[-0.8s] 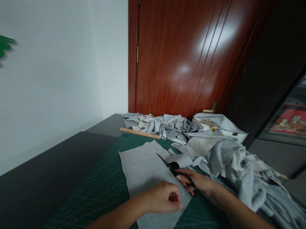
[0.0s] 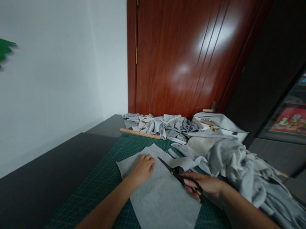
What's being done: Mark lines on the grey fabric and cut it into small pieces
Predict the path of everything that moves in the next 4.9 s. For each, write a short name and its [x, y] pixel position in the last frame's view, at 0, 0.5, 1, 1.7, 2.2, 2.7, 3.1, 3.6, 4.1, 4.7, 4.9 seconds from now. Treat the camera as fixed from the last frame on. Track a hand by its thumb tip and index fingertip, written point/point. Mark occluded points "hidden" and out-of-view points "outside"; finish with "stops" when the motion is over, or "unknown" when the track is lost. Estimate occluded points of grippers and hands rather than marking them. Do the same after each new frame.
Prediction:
black scissors: [176, 174] [173, 172] [172, 171] [172, 170] [172, 171] [171, 170] [168, 167] stops
left hand: [152, 166]/[155, 167] [149, 166]/[155, 163] [149, 166]/[155, 162] [148, 165]/[154, 162] [148, 166]/[154, 162] [150, 166]/[153, 158] [150, 166]/[153, 158] stops
right hand: [185, 180]/[177, 179] [178, 174]/[173, 177] [178, 176]/[175, 180] [177, 176]/[172, 176] [177, 178]/[171, 175] [177, 173]/[171, 174] [172, 169]/[171, 173] [169, 168]/[167, 170] [170, 170]/[169, 171] stops

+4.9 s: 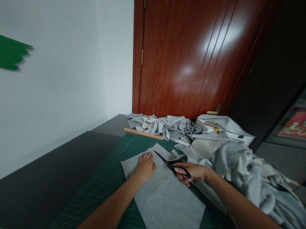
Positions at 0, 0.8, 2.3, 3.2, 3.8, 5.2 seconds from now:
black scissors: [171, 166] [166, 162] [170, 158] [185, 163] [194, 165] [194, 165]
grey rectangular fabric piece: [162, 188] [162, 189] [162, 189] [158, 177] [148, 169] [152, 168]
long grey fabric strip: [191, 160] [191, 160] [191, 157] [196, 155] stops
left hand: [153, 164]/[154, 157] [153, 164]/[153, 157] [153, 165]/[156, 157] [136, 153]/[136, 150] [123, 146]/[123, 141] [146, 137]/[151, 139]
right hand: [175, 169]/[172, 171] [167, 164]/[165, 166] [170, 163]/[169, 163] unknown

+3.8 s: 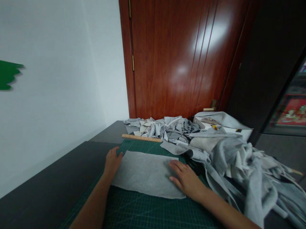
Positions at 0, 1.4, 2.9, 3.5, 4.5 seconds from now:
wooden ruler: [142, 138] [145, 139] [143, 179] [146, 181] [145, 182]
left hand: [121, 154]/[121, 149] [144, 142]/[149, 143] [142, 182]/[149, 172] [145, 185]/[152, 170] [142, 181]/[152, 170]

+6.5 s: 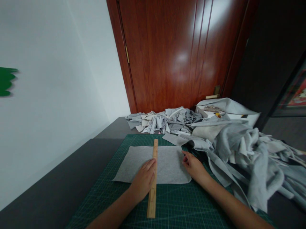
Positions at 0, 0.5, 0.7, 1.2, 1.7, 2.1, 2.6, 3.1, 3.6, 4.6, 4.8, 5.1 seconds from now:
wooden ruler: [153, 174] [154, 174] [154, 170] [154, 166] [154, 169] [154, 175] stops
small pink tailor's chalk: [159, 133] [159, 133] [159, 133] [158, 136] [157, 139] [161, 147] [161, 147] [160, 146] [159, 146] [158, 159] [157, 167] [156, 180]
left hand: [151, 173]/[159, 163] [153, 162]/[158, 165] [153, 164]/[159, 165] [153, 167]/[160, 164] [153, 166]/[159, 160] [157, 170]/[160, 158] [156, 170]/[159, 158] [157, 170]/[159, 156] [157, 170]/[159, 157] [154, 165]/[158, 157] stops
right hand: [184, 162]/[180, 153] [172, 146]/[169, 142] [164, 137]/[162, 136] [157, 133]/[158, 132] [157, 139]/[156, 138] [162, 146]/[160, 146] [162, 147]/[160, 147] [161, 146]/[159, 146] [161, 146]/[159, 146] [159, 159]/[158, 160] [159, 167]/[157, 168] [158, 181]/[156, 182]

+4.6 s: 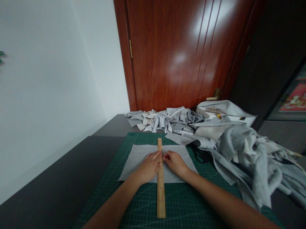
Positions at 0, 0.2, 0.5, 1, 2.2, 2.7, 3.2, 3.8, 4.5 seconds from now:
wooden ruler: [161, 173] [161, 173] [161, 173] [161, 173] [134, 153] [156, 169] [157, 170] [157, 170] [154, 133]
small pink tailor's chalk: [164, 158] [164, 165] [165, 179] [172, 140] hidden hidden hidden hidden hidden
left hand: [160, 164]/[163, 156] [160, 164]/[163, 155] [159, 164]/[163, 155] [162, 166]/[164, 154] [135, 144]/[135, 149] [156, 161]/[158, 159] [156, 159]/[155, 153] [154, 161]/[157, 154] [152, 135]/[150, 134]
right hand: [165, 158]/[163, 159] [165, 166]/[163, 167] [166, 180]/[164, 181] [173, 142]/[174, 140] [197, 158]/[192, 156] stops

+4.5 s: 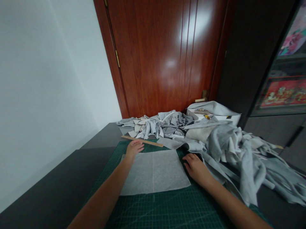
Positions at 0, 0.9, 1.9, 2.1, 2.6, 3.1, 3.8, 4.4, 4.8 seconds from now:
black scissors: hidden [193, 158] [213, 171] [208, 179] [190, 190] [173, 189] [169, 186] [168, 186] [165, 185]
grey rectangular fabric piece: [153, 172] [150, 175] [151, 150] [149, 152] [144, 155] [142, 156] stops
wooden ruler: [142, 141] [132, 144] stops
left hand: [142, 143]/[141, 142] [147, 155]/[147, 156] [151, 162]/[151, 162] [151, 168]/[152, 166] [151, 166]/[153, 169] stops
right hand: [186, 163]/[182, 160] [196, 162]/[191, 155] [211, 179]/[199, 167] [211, 192]/[196, 177] [194, 196]/[187, 184] [177, 187]/[173, 184] [172, 182]/[171, 185] [172, 184]/[170, 182] [169, 185]/[172, 190]

